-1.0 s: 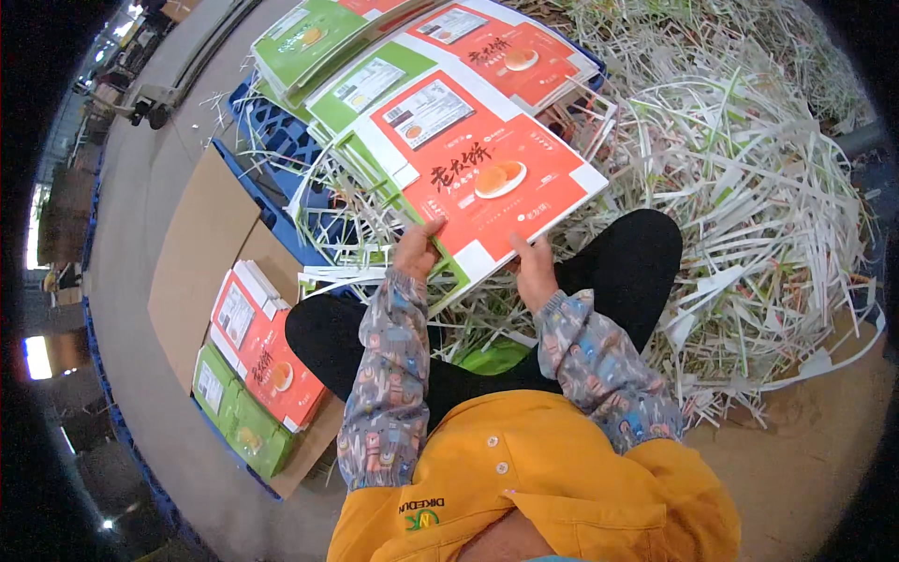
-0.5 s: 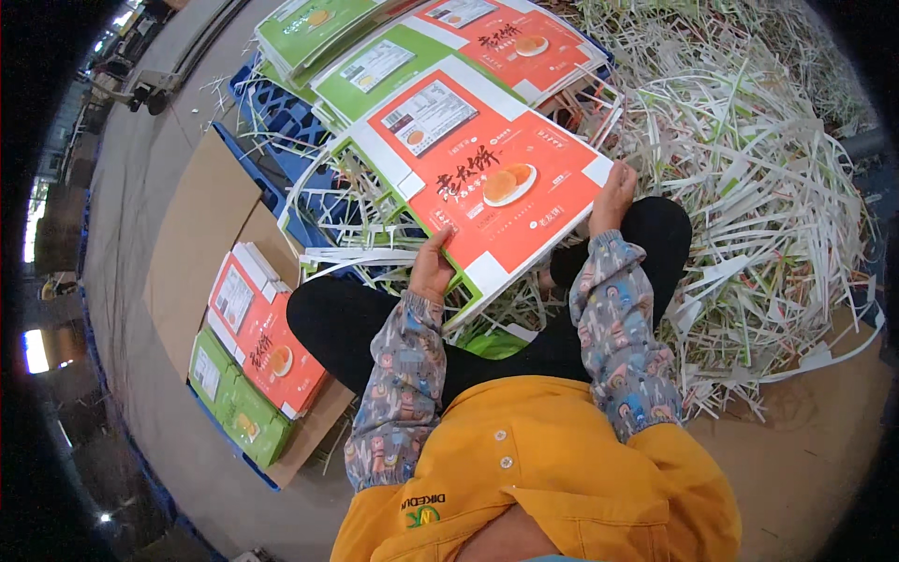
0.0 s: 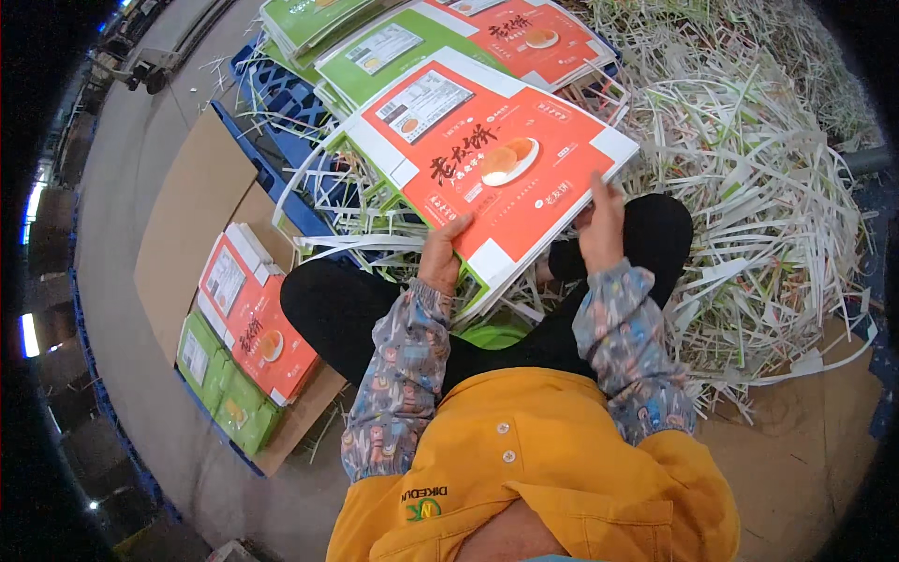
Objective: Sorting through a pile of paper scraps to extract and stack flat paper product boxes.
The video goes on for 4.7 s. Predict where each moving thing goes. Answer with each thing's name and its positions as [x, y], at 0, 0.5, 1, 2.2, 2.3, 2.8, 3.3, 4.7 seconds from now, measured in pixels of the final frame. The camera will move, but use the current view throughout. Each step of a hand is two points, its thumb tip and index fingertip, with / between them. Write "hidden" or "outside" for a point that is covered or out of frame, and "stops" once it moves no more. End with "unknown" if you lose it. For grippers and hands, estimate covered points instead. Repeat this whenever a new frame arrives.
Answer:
stack of flat orange printed boxes: [482, 155] [482, 141] [446, 132] [491, 137] [518, 129] [620, 83] [622, 120] [660, 137]
white and green paper trim strips: [306, 166] [308, 166] [288, 175] [300, 193] [322, 203] [388, 179] [385, 174] [331, 104]
left hand: [469, 215]/[464, 203] [450, 202]/[448, 188] [416, 190]/[413, 174] [488, 242]/[484, 259] [481, 264]/[475, 273] [432, 250]/[421, 232] [525, 158]/[537, 177] [284, 122]/[276, 115]
right hand: [600, 174]/[593, 170] [578, 193]/[560, 201] [631, 138]/[626, 143] [558, 171]/[551, 164] [596, 156]/[585, 154] [709, 104]/[701, 94] [707, 157]/[703, 138] [809, 229]/[805, 190]

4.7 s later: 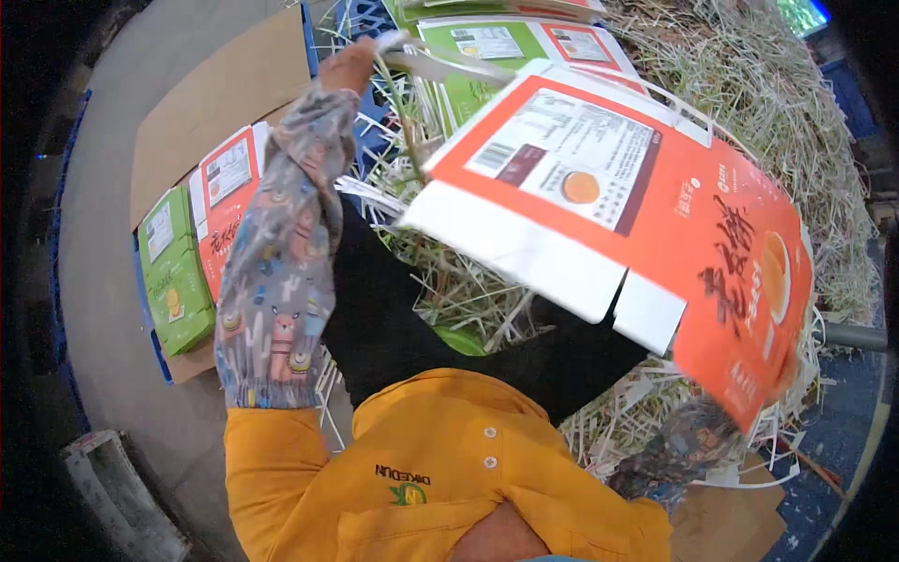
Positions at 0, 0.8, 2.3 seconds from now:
stack of flat orange printed boxes: [688, 239] [620, 201] [672, 191]
white and green paper trim strips: [428, 63] [436, 99] [410, 103]
left hand: [379, 54]/[375, 43] [423, 151]/[420, 120] [363, 65]/[352, 53]
right hand: [776, 360]/[785, 330] [697, 264]/[691, 249] [737, 317]/[733, 301]

